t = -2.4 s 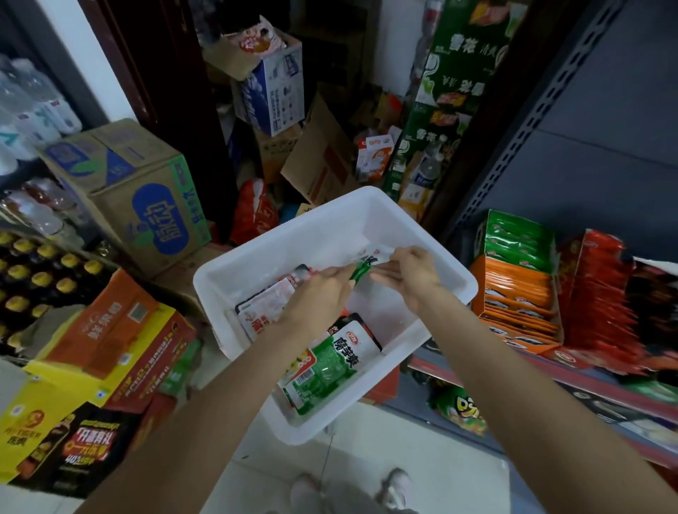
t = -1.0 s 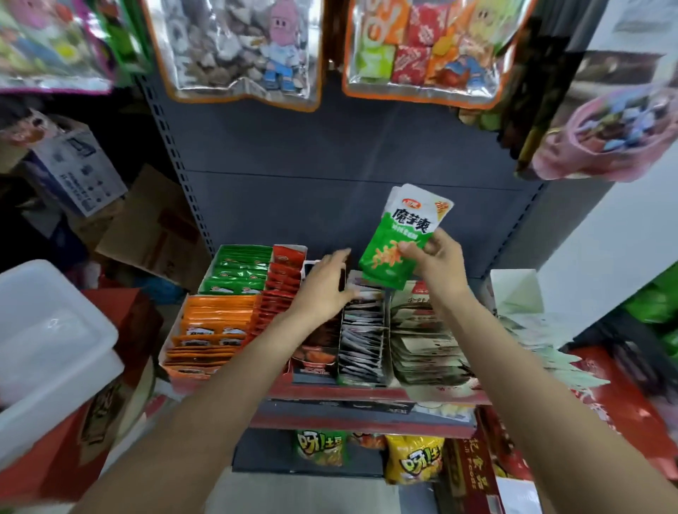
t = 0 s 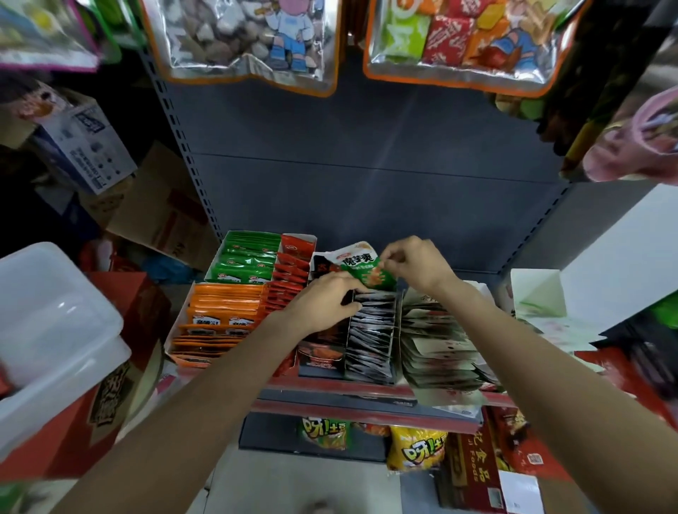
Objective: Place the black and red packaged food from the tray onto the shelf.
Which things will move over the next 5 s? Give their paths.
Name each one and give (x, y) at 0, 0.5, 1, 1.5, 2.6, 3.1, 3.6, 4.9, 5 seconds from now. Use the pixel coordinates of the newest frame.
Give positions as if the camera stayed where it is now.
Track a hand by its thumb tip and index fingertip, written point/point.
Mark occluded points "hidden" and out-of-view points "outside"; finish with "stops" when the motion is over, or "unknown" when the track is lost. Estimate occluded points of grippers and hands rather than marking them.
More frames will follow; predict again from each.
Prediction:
green and white snack packets: (362, 265) (380, 270) (374, 270) (379, 270) (379, 270) (379, 270) (379, 270) hidden hidden
green and white snack packet: outside outside outside outside outside outside (89, 267) (293, 280) (300, 297)
black and red snack packet: hidden hidden hidden hidden outside outside (81, 260) (373, 226) (383, 219)
left hand: (359, 302)/(367, 289) (358, 271)/(362, 275) (353, 272)/(357, 264) (69, 321)/(82, 308) outside outside (97, 294)/(102, 300) (302, 268)/(301, 265) (310, 286)/(313, 280)
right hand: (384, 262)/(378, 268) (410, 258)/(394, 264) (388, 262)/(378, 260) (129, 311)/(114, 299) (19, 357)/(33, 339) (11, 310)/(11, 305) (102, 245)/(124, 248) (379, 216)/(382, 206) (391, 208)/(392, 198)

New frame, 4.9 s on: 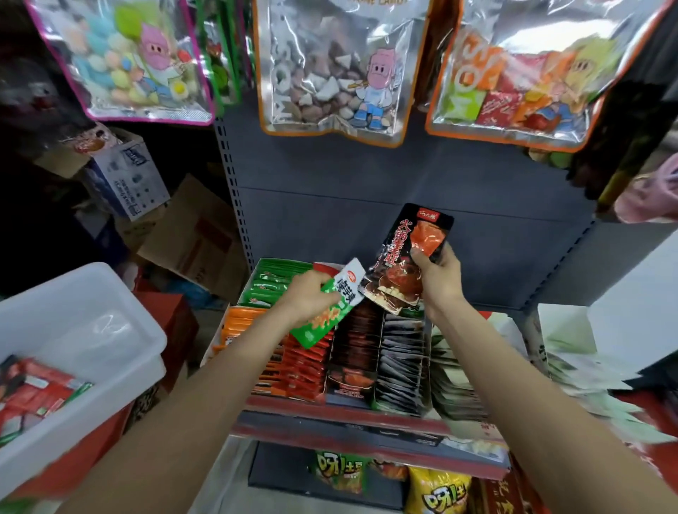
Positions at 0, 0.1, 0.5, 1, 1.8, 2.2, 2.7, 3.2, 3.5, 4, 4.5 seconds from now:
green and white snack packet: (329, 305) (335, 321) (338, 328) (334, 324) (330, 317) (322, 315) (316, 297) (308, 298) (307, 294) (379, 288) (453, 249)
black and red snack packet: (408, 258) (417, 252) (383, 254) (361, 266) (362, 260) (354, 267) (362, 290) (357, 293) (354, 292) hidden hidden
left hand: (338, 294)/(337, 292) (345, 311)/(347, 307) (349, 319)/(346, 300) (345, 315)/(345, 298) (330, 311)/(326, 314) (320, 310)/(315, 314) (315, 290)/(312, 296) (307, 285)/(291, 270) (308, 284)/(298, 278) (380, 282)/(372, 285) (391, 316)/(400, 306)
right hand: (414, 248)/(416, 239) (425, 242)/(426, 233) (389, 255)/(386, 242) (372, 275)/(371, 252) (377, 267)/(365, 236) (371, 272)/(358, 228) (377, 278)/(365, 272) (376, 285)/(368, 288) (375, 288)/(361, 283) (400, 270)/(401, 267) (486, 242)/(483, 247)

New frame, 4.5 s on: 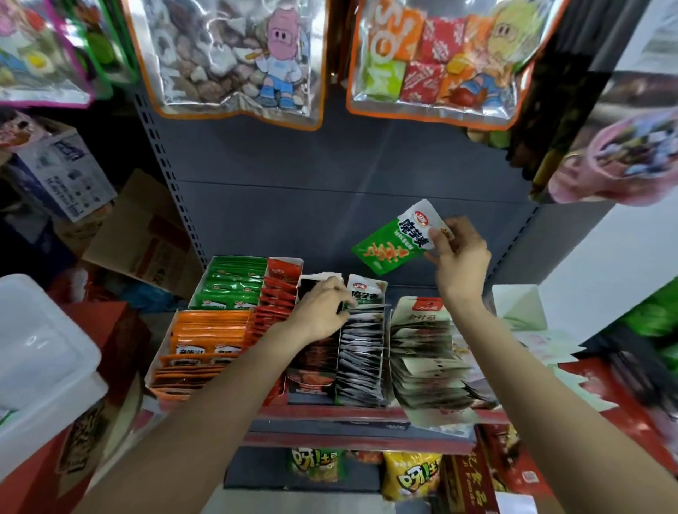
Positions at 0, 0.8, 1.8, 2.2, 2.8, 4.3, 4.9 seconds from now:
green and white snack packet: (400, 237) (361, 289) hidden hidden hidden hidden hidden
black and red snack packet: outside outside outside outside outside hidden (329, 303)
white and yellow snack packet: outside outside outside outside outside (273, 305) (410, 299)
left hand: (348, 309)/(358, 298) (346, 292)/(346, 275) outside outside outside (219, 323)/(235, 293) (315, 304)/(316, 296)
right hand: (436, 228)/(434, 233) (383, 285)/(374, 287) outside outside outside (288, 305)/(304, 302) (427, 311)/(421, 302)

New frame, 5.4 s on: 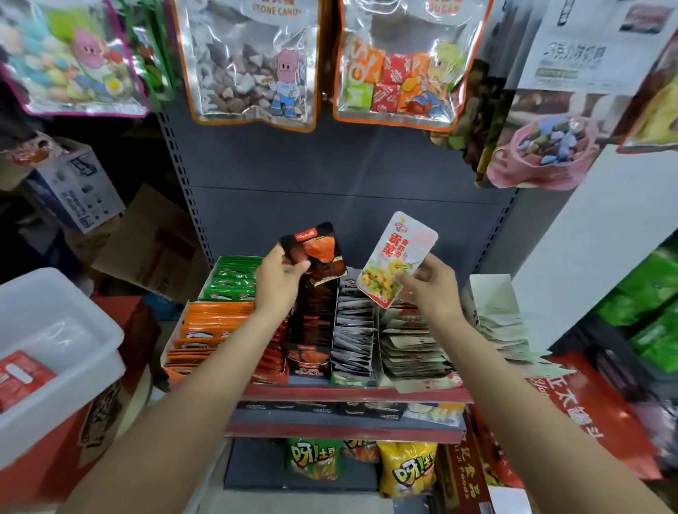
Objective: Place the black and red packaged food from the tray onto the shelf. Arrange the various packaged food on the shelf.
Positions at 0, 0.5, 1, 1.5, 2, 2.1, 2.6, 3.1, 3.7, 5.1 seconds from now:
black and red snack packet: (317, 254) (310, 275) (318, 282) hidden hidden hidden hidden hidden hidden hidden
white and yellow snack packet: (397, 259) (368, 252) (365, 260) (416, 254) (475, 282) (461, 291) (454, 298) (455, 299) hidden hidden
small bunch of red snack packets: (21, 382) (21, 382) (21, 382) (21, 382) (21, 382) (21, 382) (21, 382) (21, 382) (21, 382) outside
left hand: (308, 263)/(303, 251) (298, 276)/(298, 263) (310, 280)/(315, 275) (335, 281)/(338, 264) (429, 296)/(421, 269) (429, 293)/(420, 273) (429, 292)/(422, 279) (421, 282)/(418, 266) (103, 337)/(104, 321) outside
right hand: (399, 275)/(398, 260) (373, 268)/(374, 258) (371, 276)/(373, 267) (418, 271)/(420, 265) (480, 291)/(474, 282) (471, 296)/(470, 294) (460, 304)/(456, 309) (460, 285)/(446, 279) (179, 320)/(165, 307) (26, 405)/(24, 367)

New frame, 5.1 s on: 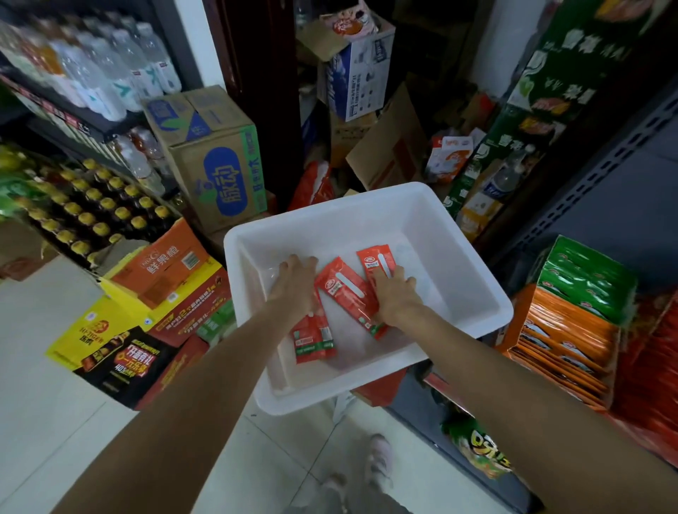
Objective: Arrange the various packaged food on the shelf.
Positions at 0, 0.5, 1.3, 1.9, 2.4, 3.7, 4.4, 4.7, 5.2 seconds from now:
small bunch of red snack packets: (347, 297) (343, 287) (397, 275) outside outside outside outside outside outside
left hand: (317, 308)/(310, 261) (343, 306)/(310, 281) (390, 275)/(392, 249) (657, 264)/(647, 215) outside (675, 331)/outside (677, 331)/outside (677, 316)/outside outside
right hand: (379, 312)/(376, 272) (354, 306)/(361, 272) (395, 281)/(401, 257) outside outside outside outside outside outside

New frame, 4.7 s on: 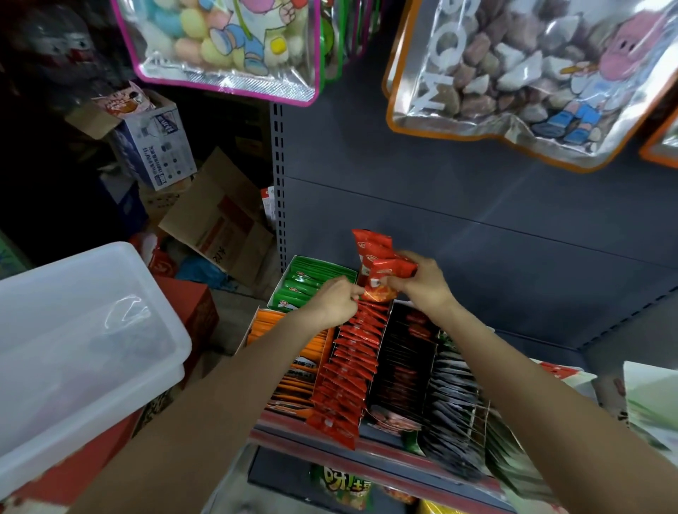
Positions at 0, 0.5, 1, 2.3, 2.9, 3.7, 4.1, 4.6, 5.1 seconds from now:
small bunch of red snack packets: (379, 265) (372, 272) (374, 280) (378, 274) stops
row of red snack packets: (351, 369) (351, 369) (351, 369) (351, 363) (356, 350) (357, 347) (357, 345) (359, 341) (362, 338)
left hand: (345, 301)/(364, 286) (360, 272)/(363, 244) (364, 275)/(372, 254) (329, 441)/(346, 364) (347, 371)/(353, 313) (343, 379)/(338, 358) (341, 374)/(340, 353) (347, 366)/(357, 294) (360, 372)/(361, 299)
right hand: (378, 281)/(383, 257) (367, 286)/(378, 269) (384, 277)/(381, 269) (326, 468)/(352, 374) (359, 376)/(369, 332) (362, 377)/(372, 328) (373, 366)/(374, 323) (367, 344)/(377, 304) (383, 302)/(379, 291)

